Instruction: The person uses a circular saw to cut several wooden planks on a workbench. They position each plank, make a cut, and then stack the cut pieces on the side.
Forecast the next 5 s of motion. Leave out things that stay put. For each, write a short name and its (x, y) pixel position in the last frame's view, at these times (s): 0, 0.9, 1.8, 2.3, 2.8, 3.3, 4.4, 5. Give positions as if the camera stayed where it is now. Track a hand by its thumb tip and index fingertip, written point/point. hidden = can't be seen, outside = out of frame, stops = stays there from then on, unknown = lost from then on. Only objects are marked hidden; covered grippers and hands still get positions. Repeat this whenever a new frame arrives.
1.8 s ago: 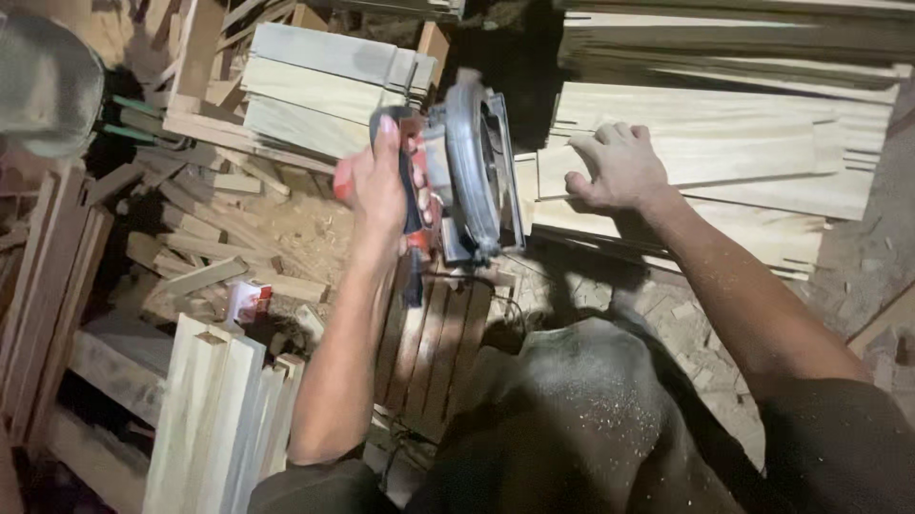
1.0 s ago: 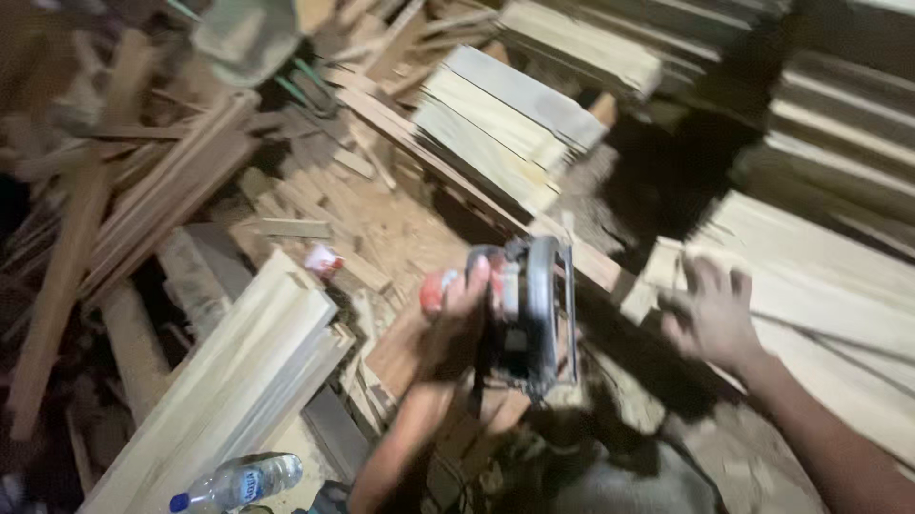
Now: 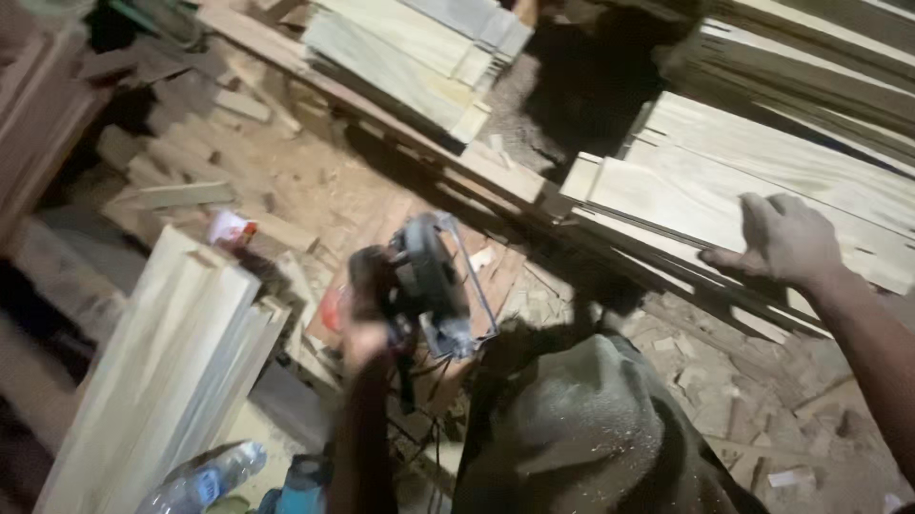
red and grey circular saw: (412, 286) (439, 304) (455, 299) (523, 278) (585, 236) (597, 218) (599, 212) (601, 203)
pale notched wooden plank: (765, 228) (703, 169) (755, 210) (758, 212) (766, 220) stops
left hand: (378, 280)/(384, 267) (375, 273)/(411, 285) (398, 271)/(431, 266) (480, 235)/(515, 238) (559, 179)/(568, 209) (573, 168)/(577, 199) (579, 158)/(586, 189) (582, 149)/(586, 188)
right hand: (717, 266)/(755, 214) (749, 176)/(682, 181) (720, 211)/(682, 217) (636, 218)/(662, 163) (631, 220)/(663, 167) (631, 224)/(663, 175) stops

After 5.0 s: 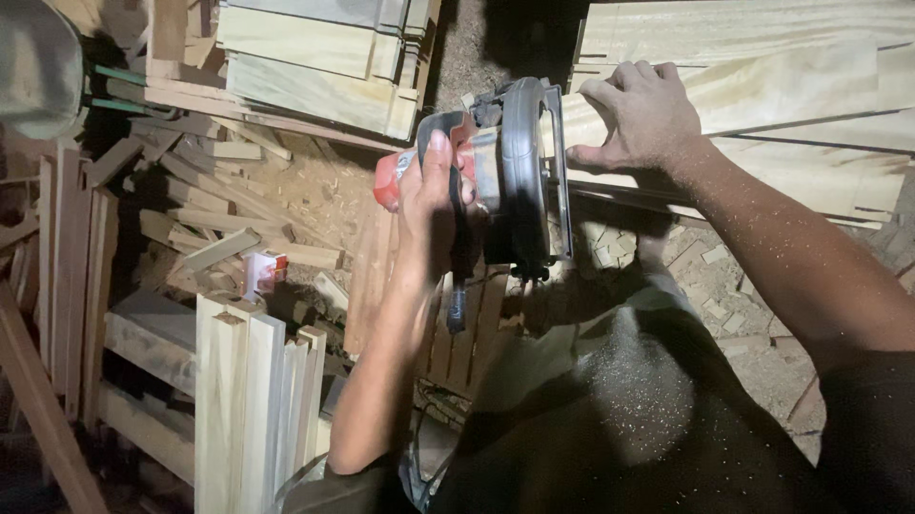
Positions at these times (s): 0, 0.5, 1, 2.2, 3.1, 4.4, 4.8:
red and grey circular saw: (483, 177) (486, 169) (490, 162) (486, 138) (462, 119) (389, 337) (405, 320)
pale notched wooden plank: (719, 96) (722, 99) (726, 101) (722, 107) (725, 115) (308, 31) outside
left hand: (433, 135)/(466, 166) (434, 121)/(464, 154) (438, 108)/(468, 137) (430, 100)/(477, 98) (393, 69)/(434, 105) (335, 352)/(348, 346) (354, 340)/(376, 331)
right hand: (571, 164)/(590, 95) (572, 166)/(591, 95) (574, 168)/(598, 105) (578, 175)/(597, 113) (584, 169)/(600, 110) (376, 73)/(353, 9) (349, 26)/outside

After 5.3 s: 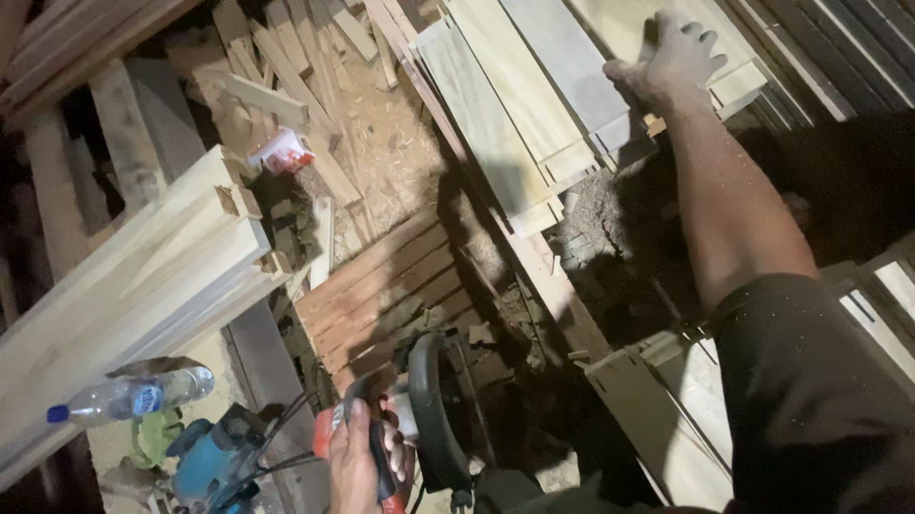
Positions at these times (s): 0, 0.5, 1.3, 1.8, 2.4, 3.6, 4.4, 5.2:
red and grey circular saw: (412, 421) (435, 391) (455, 458) (450, 470) (463, 469) (461, 480) (444, 469) outside
pale notched wooden plank: (626, 36) (645, 87) hidden hidden hidden hidden hidden hidden
pale slotted wooden plank: (669, 445) (669, 445) (712, 463) (698, 437) (711, 443) (720, 439) (790, 433) (773, 445)
left hand: (357, 402)/(386, 407) (382, 372)/(402, 381) (418, 411)/(451, 413) (413, 424)/(451, 422) (428, 425)/(466, 417) (427, 442)/(467, 425) (407, 428)/(443, 428) (447, 489)/(497, 472)
right hand: (613, 75)/(654, 31) (664, 247)/(690, 220) (608, 459)/(668, 426) (622, 491)/(698, 477) (626, 502)/(704, 483) (634, 496)/(709, 483) (751, 434)/(807, 421) (644, 475)/(713, 437)

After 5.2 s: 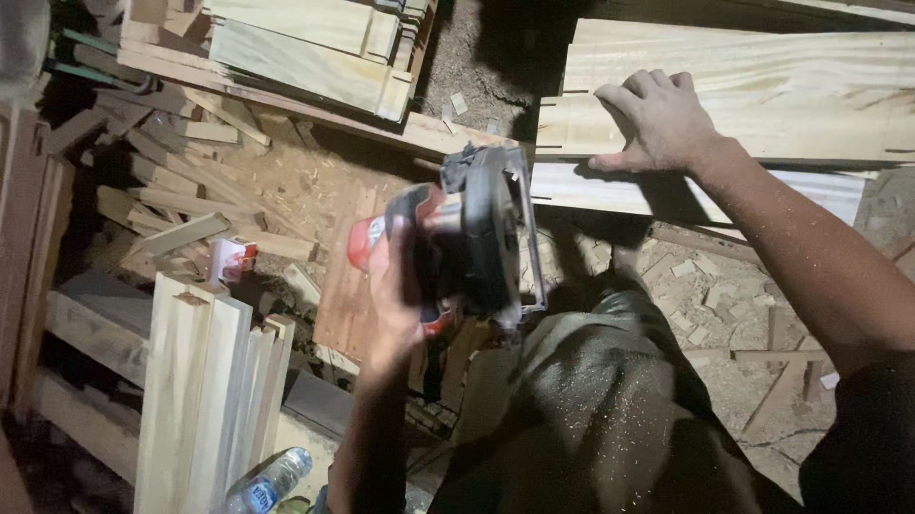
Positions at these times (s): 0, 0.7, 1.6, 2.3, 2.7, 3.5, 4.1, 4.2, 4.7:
red and grey circular saw: (457, 240) (510, 185) (519, 171) (519, 163) (521, 157) (523, 145) (529, 128) (530, 123) (529, 109)
pale slotted wooden plank: (722, 124) (730, 127) (732, 129) (733, 126) (735, 125) (740, 129) (742, 132) stops
left hand: (392, 231)/(437, 207) (466, 150)/(499, 172) (475, 131)/(499, 165) (478, 121)/(502, 157) (479, 115)/(503, 151) (475, 97)/(497, 133) (481, 87)/(506, 123) (482, 82)/(509, 119) (490, 64)/(514, 72)
right hand: (594, 167)/(608, 93) (590, 166)/(606, 95) (593, 165)/(605, 96) (591, 167)/(604, 100) (592, 168)/(605, 101) (592, 173)/(607, 104) (589, 178)/(607, 111) stops

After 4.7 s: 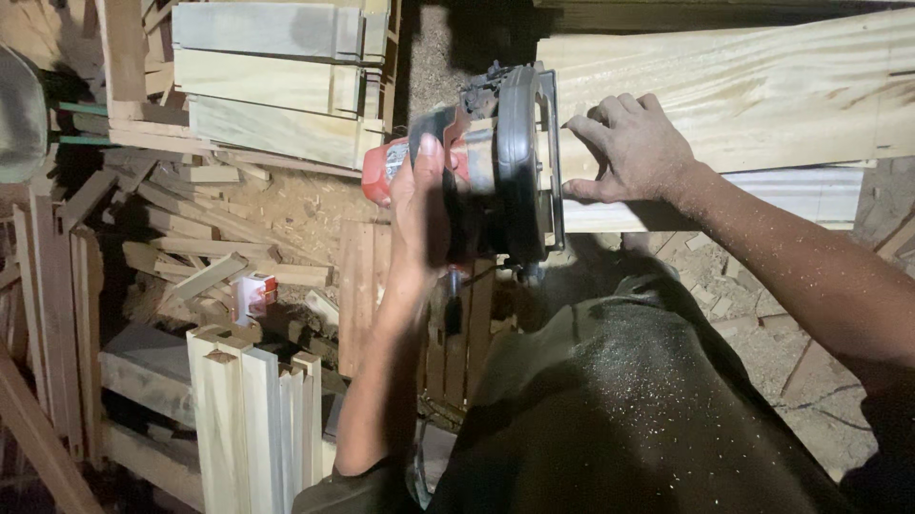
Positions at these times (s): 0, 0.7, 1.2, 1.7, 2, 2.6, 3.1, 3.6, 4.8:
red and grey circular saw: (476, 167) (463, 155) (411, 230) (437, 265) (467, 237) (480, 232) (481, 229) (479, 224) (480, 192)
pale slotted wooden plank: (723, 136) (729, 145) (684, 88) (692, 142) (699, 122) (706, 117) (707, 120) (708, 118) (715, 118)
left hand: (423, 140)/(459, 128) (399, 112)/(440, 145) (327, 228)/(380, 203) (363, 257)/(404, 211) (407, 234)/(442, 209) (425, 225)/(466, 196) (425, 213)/(462, 180) (425, 208)/(464, 176) (425, 172)/(458, 151)
right hand: (566, 198)/(579, 127) (579, 208)/(577, 128) (663, 139)/(658, 69) (600, 162)/(604, 107) (568, 184)/(570, 113) stops

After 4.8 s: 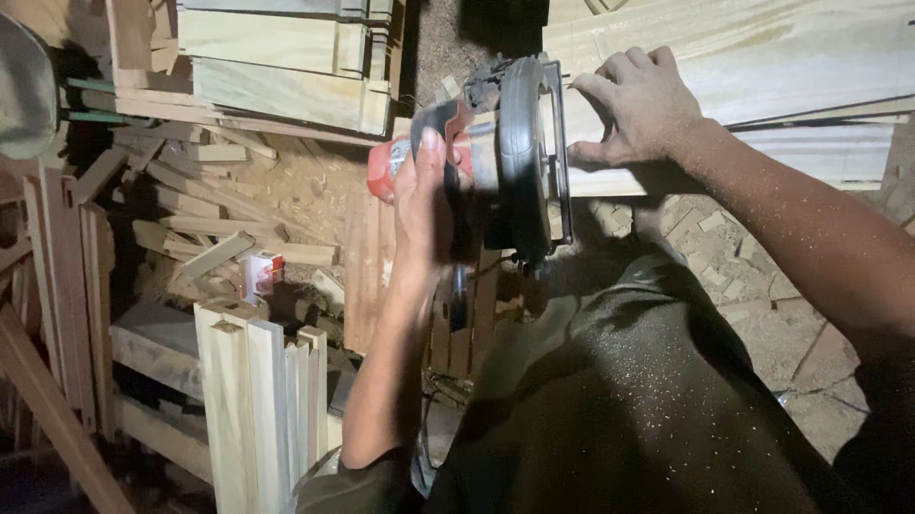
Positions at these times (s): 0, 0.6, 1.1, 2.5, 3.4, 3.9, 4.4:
red and grey circular saw: (483, 160) (483, 149) (483, 133) (388, 246) (480, 210) (497, 201) (498, 191)
pale slotted wooden plank: (729, 89) (733, 95) (736, 95) (793, 92) (719, 74) (724, 72) (729, 73)
left hand: (427, 136)/(462, 118) (424, 119)/(463, 123) (425, 96)/(461, 121) (299, 240)/(353, 238) (422, 202)/(459, 176) (434, 188)/(481, 158) (438, 173)/(473, 148)
right hand: (575, 164)/(583, 85) (575, 171)/(585, 91) (574, 173)/(585, 93) outside (581, 145)/(583, 73) (580, 150)/(583, 74) (579, 152)/(582, 75)

